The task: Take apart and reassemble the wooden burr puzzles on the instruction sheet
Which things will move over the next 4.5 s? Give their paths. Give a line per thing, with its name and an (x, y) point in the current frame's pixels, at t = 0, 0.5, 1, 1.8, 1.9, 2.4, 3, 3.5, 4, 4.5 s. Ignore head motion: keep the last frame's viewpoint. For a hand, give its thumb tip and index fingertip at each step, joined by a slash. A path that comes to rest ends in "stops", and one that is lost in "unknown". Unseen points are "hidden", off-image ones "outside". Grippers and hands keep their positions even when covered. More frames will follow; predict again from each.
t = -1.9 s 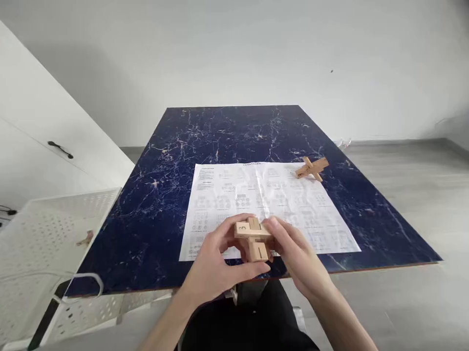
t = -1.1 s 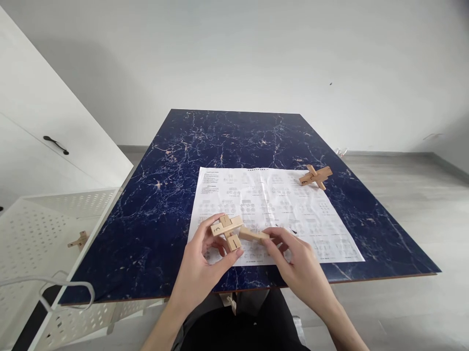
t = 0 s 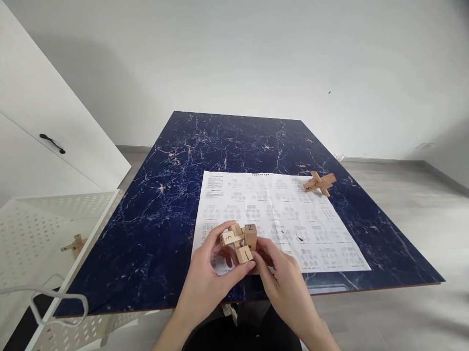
light wooden numbered burr puzzle: (237, 243) (243, 245) (254, 257) (258, 265) (258, 266) (259, 270) (264, 287) (333, 208) (328, 206) (328, 206)
light notched wooden bar marked 2: (251, 239) (256, 239) (268, 261) (266, 266) (265, 271) (264, 272) (270, 291) hidden hidden hidden
left hand: (250, 259)/(236, 226) (253, 264)/(242, 227) (258, 276)/(256, 240) (264, 288)/(260, 246) (265, 288)/(261, 247) (268, 305)/(260, 247) (275, 321)/(273, 260) (208, 257)/(210, 237) (202, 254)/(205, 236) (202, 255)/(209, 237)
right hand: (253, 251)/(242, 245) (267, 244)/(242, 250) (276, 251)/(250, 249) (272, 260)/(247, 260) (269, 264)/(245, 260) (270, 266)/(265, 260) (272, 271)/(291, 313) (341, 212)/(345, 240) (313, 229)/(320, 257) (312, 226)/(317, 249)

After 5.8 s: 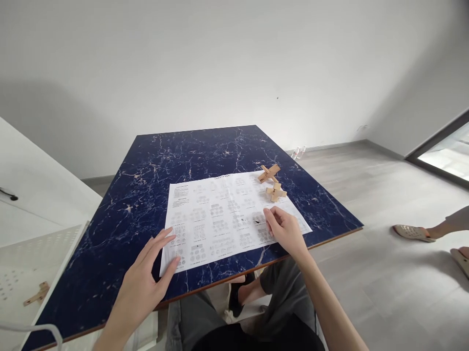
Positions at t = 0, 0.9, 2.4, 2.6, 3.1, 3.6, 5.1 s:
brown slotted wooden cross puzzle slat: (269, 174) (269, 174) (269, 174) (269, 174) (267, 175) (253, 172) (204, 209)
left hand: (178, 256)/(175, 237) (172, 251)/(162, 228) (174, 256)/(173, 241) (169, 254)/(170, 241) (167, 253)/(167, 243) (168, 255)/(167, 244) (212, 223)/(200, 187)
right hand: (264, 209)/(270, 226) (264, 208)/(271, 226) (265, 210)/(272, 229) (264, 210)/(271, 229) (280, 166)/(282, 167) (258, 170)/(256, 174) (214, 204)/(212, 199)

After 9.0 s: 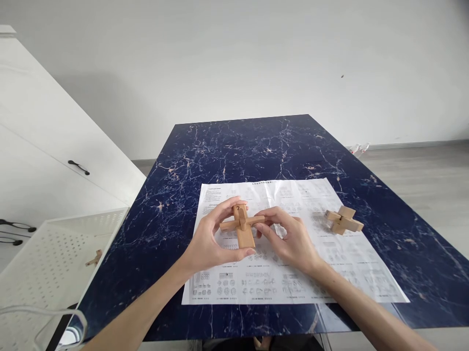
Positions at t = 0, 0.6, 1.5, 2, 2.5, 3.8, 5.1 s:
brown slotted wooden cross puzzle slat: (244, 232) (242, 228) (248, 228) (248, 234) (248, 231) (239, 209) (253, 245)
brown notched wooden puzzle slat: hidden hidden (244, 222) (244, 225) (265, 194) hidden (260, 216)
brown notched wooden puzzle slat: hidden hidden (251, 221) (251, 223) (245, 220) (250, 235) (265, 201)
left hand: (254, 254)/(244, 201) (252, 248)/(241, 201) (263, 257)/(246, 201) (264, 263)/(247, 209) (262, 252)/(245, 206) (241, 213)/(239, 210) (261, 249)/(265, 224)
right hand: (257, 223)/(256, 222) (256, 225)/(255, 224) (259, 218)/(258, 217) (259, 220)/(258, 218) (282, 197)/(279, 197) (250, 233)/(254, 241) (276, 196)/(277, 213)

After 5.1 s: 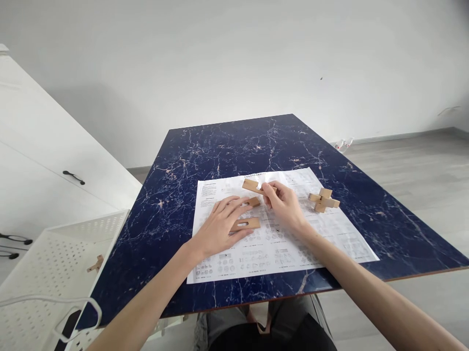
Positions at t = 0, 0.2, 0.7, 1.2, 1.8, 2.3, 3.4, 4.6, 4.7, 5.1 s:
light wooden numbered burr puzzle: (323, 201) (323, 201) (323, 201) (323, 201) (323, 201) (323, 201) (323, 200) (237, 198) (237, 197) (245, 206)
brown slotted wooden cross puzzle slat: (245, 224) (245, 217) (228, 201) (233, 200) (231, 199) (217, 193) (200, 194) stops
brown notched wooden puzzle slat: (251, 203) (249, 199) (226, 194) (232, 192) (230, 192) (214, 186) (198, 187) stops
brown notched wooden puzzle slat: (253, 186) (254, 185) (239, 212) (244, 209) (233, 207) (220, 199) (203, 202) stops
left hand: (253, 230)/(256, 209) (248, 222)/(257, 204) (228, 202)/(225, 189) (243, 215)/(243, 198) (236, 211)/(233, 203) (222, 200)/(218, 184) (228, 255)/(232, 243) (251, 210)/(242, 186) (251, 211)/(242, 185) (258, 221)/(246, 185)
right hand: (263, 183)/(265, 199) (264, 183)/(266, 198) (246, 205)/(250, 214) (245, 215)/(236, 204) (252, 206)/(246, 203) (252, 207)/(245, 205) (331, 205)/(330, 197) (242, 197)/(242, 197) (243, 195)/(239, 195) (247, 207)/(241, 209)

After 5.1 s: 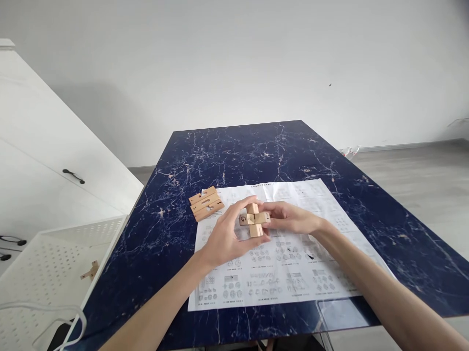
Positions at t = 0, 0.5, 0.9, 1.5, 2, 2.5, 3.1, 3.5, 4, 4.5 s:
light wooden numbered burr puzzle: (254, 220) (255, 218) (253, 215) (252, 212) (251, 211) (247, 207) (245, 206) (245, 206) (246, 208) (248, 216)
left hand: (272, 242)/(259, 200) (273, 242)/(262, 204) (273, 236)/(259, 200) (270, 230)/(253, 196) (267, 226)/(252, 195) (260, 215)/(248, 195) (252, 212)/(248, 197) (252, 210)/(251, 201) (252, 212)/(252, 211) (241, 198)/(253, 224)
right hand: (260, 225)/(251, 225) (257, 230)/(253, 232) (252, 225)/(250, 224) (254, 219)/(253, 215) (255, 217)/(251, 212) (258, 210)/(257, 209) (251, 210)/(249, 211) (251, 210)/(250, 209) (251, 213)/(252, 211) (255, 215)/(245, 203)

